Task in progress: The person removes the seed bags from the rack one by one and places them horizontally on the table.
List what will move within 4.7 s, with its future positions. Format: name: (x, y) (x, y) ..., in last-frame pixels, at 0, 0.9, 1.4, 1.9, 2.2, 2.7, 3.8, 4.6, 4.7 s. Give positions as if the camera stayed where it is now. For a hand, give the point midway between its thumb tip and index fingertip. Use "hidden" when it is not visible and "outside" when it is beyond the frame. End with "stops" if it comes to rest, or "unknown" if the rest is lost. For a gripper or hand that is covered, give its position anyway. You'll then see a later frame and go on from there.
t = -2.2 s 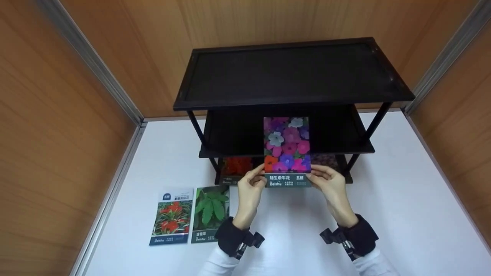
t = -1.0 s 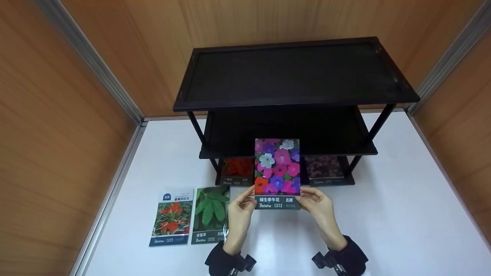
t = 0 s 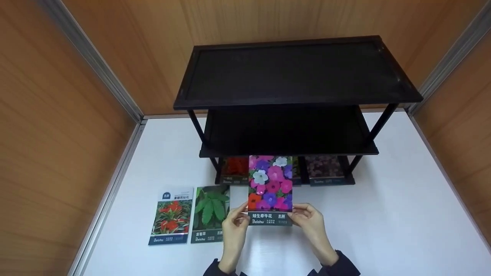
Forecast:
pink and purple petunia seed bag: (270, 190) (260, 201) (255, 206) (252, 211) (251, 213) stops
left hand: (245, 210) (235, 221) (230, 225) (227, 228) (226, 230) (225, 231) (227, 229) (227, 221) (227, 217)
right hand: (287, 211) (276, 219) (270, 223) (266, 227) (264, 229) (262, 230) (261, 229) (263, 222) (262, 219)

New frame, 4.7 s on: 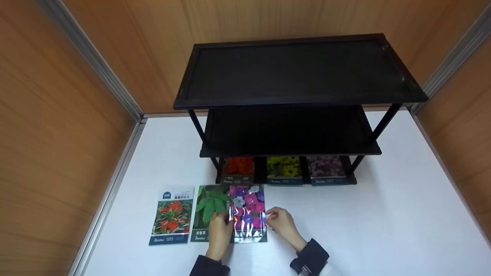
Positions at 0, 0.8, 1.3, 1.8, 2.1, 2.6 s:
left hand: (228, 217) (226, 191) (222, 179) (223, 176) (221, 176) (219, 177)
right hand: (263, 219) (256, 191) (249, 179) stops

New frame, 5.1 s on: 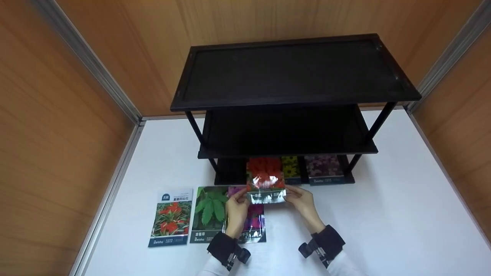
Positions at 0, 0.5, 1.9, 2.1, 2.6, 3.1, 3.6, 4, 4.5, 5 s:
red salvia seed bag: (265, 176) (270, 182) (279, 211) (281, 214) stops
left hand: (243, 196) (248, 201) (257, 232) (257, 236) (258, 238) (259, 235) (260, 234) (260, 235) (259, 233) (261, 216)
right hand: (282, 192) (288, 199) (298, 230) (299, 233) (299, 235) (298, 233) (298, 233) (298, 234) (299, 234) (299, 219)

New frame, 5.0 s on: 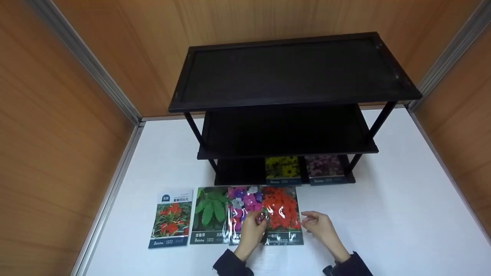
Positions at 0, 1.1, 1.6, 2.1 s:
left hand: (261, 217) (264, 187) (263, 179) unknown
right hand: (299, 220) (298, 186) (299, 178) unknown

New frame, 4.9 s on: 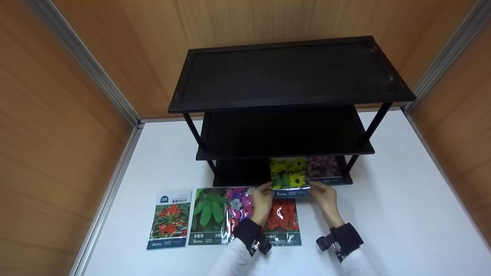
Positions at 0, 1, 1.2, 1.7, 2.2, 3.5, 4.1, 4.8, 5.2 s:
yellow sunflower seed bag: (289, 173) (301, 183) (302, 184) (307, 191) (310, 200) (317, 215) stops
left hand: (268, 187) (279, 199) (281, 202) (285, 209) (288, 217) (295, 233) stops
right hand: (307, 188) (320, 201) (322, 203) (327, 211) (330, 219) (336, 236) (337, 235) stops

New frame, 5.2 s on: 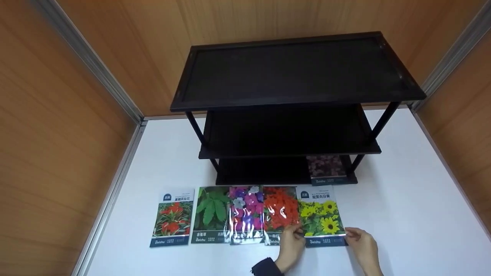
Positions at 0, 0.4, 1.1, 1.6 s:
left hand: (298, 233) (300, 222) (305, 197) (308, 186)
right hand: (345, 234) (349, 223) (346, 193) (344, 179)

